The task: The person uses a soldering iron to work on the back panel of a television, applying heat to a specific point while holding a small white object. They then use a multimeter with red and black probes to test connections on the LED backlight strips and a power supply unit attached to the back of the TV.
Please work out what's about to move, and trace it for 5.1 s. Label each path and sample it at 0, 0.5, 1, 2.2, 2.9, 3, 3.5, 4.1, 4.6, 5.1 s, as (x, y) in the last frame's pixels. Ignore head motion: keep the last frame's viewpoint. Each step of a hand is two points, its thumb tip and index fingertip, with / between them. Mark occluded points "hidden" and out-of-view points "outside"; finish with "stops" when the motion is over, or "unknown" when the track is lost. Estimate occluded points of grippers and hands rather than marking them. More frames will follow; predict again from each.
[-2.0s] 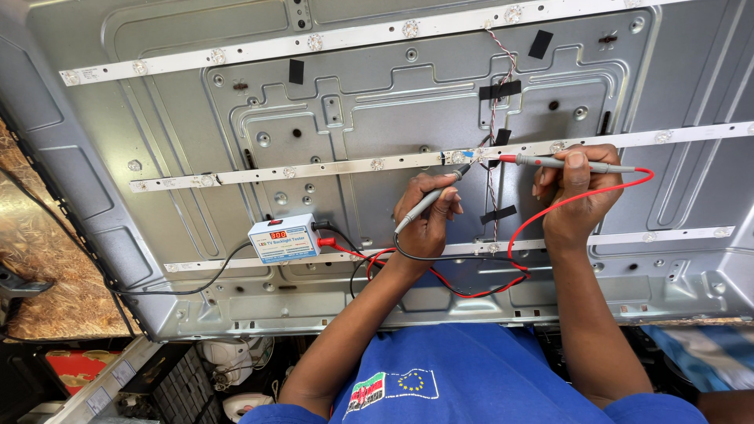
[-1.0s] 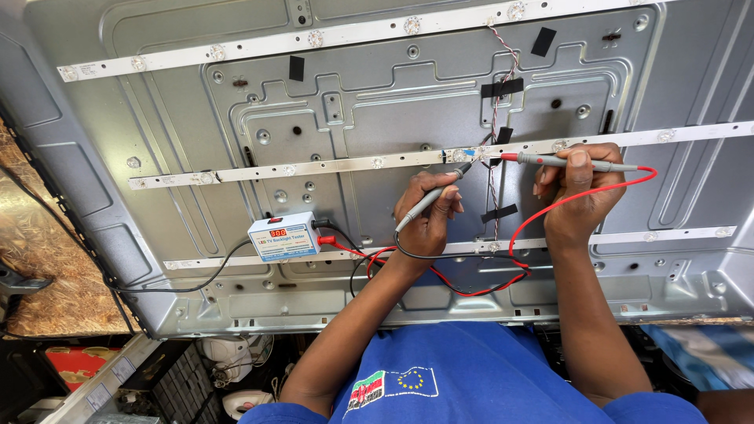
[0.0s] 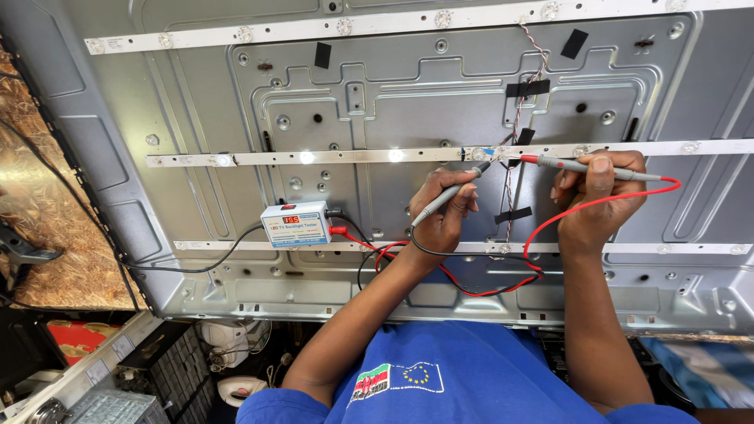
grey test probe with black tip and lead: (449, 193) (450, 192) (448, 178) (476, 158) (489, 258) (500, 270) (633, 264) (589, 195) (574, 196) (570, 197)
grey test probe with red tip and lead: (589, 168) (590, 168) (593, 217) (503, 229) (494, 273) (491, 261) (465, 257) (460, 214) stops
left hand: (467, 187)/(472, 179) (467, 187)/(470, 179) (467, 173)/(476, 164) (511, 168)/(520, 162) (486, 267)/(511, 251) (495, 275)/(518, 253) (488, 258)/(482, 251) (474, 216)/(474, 222) stops
right hand: (603, 156)/(589, 166) (604, 156)/(590, 167) (589, 206)/(605, 215) (495, 216)/(500, 232) (510, 306)/(499, 285) (499, 313)/(475, 295) (627, 286)/(645, 322) (569, 174)/(580, 173) (547, 173)/(556, 177) (545, 174)/(551, 176)

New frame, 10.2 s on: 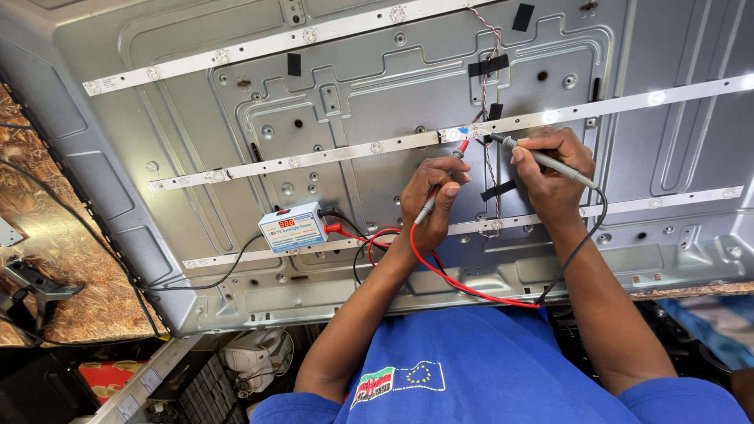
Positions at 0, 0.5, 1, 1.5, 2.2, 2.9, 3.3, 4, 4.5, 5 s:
grey test probe with black tip and lead: (545, 160) (543, 161) (540, 162) (541, 162) (544, 161) (546, 161) (599, 193) (569, 330) (492, 352) (485, 365)
grey test probe with red tip and lead: (441, 183) (440, 184) (443, 181) (444, 181) (437, 185) (440, 189) (444, 208) (455, 309) (470, 337) (462, 342)
left hand: (452, 183)/(452, 193) (453, 184)/(453, 194) (453, 183)/(453, 192) (453, 182)/(453, 192) (450, 186)/(450, 193) (453, 190)/(453, 197) (455, 213)/(455, 218) (445, 312)/(466, 314) (480, 337)/(494, 336) (477, 345)/(501, 359)
right hand: (518, 142)/(525, 145) (516, 144)/(524, 145) (512, 145)/(519, 146) (514, 144)/(521, 146) (518, 148)/(526, 145) (520, 147)/(531, 146) (571, 173)/(582, 173) (547, 306)/(552, 298) (484, 345)/(480, 336) (491, 342)/(489, 353)

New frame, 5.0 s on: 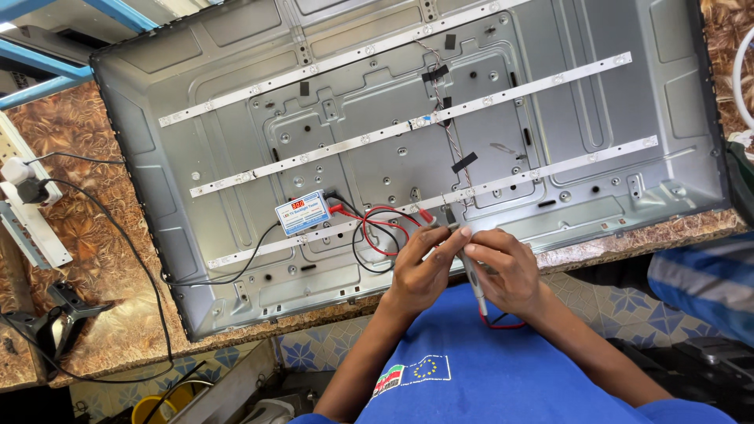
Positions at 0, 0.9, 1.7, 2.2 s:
grey test probe with black tip and lead: (464, 256) (439, 262) (382, 218) (404, 205)
grey test probe with red tip and lead: (442, 239) (487, 217) (525, 178) (511, 173)
left hand: (454, 237)/(469, 229) (434, 238)/(439, 224) (392, 213)/(395, 201) (418, 199)/(425, 196)
right hand: (469, 248)/(465, 245) (483, 222)/(486, 224) (517, 180)/(521, 170) (509, 162)/(499, 174)

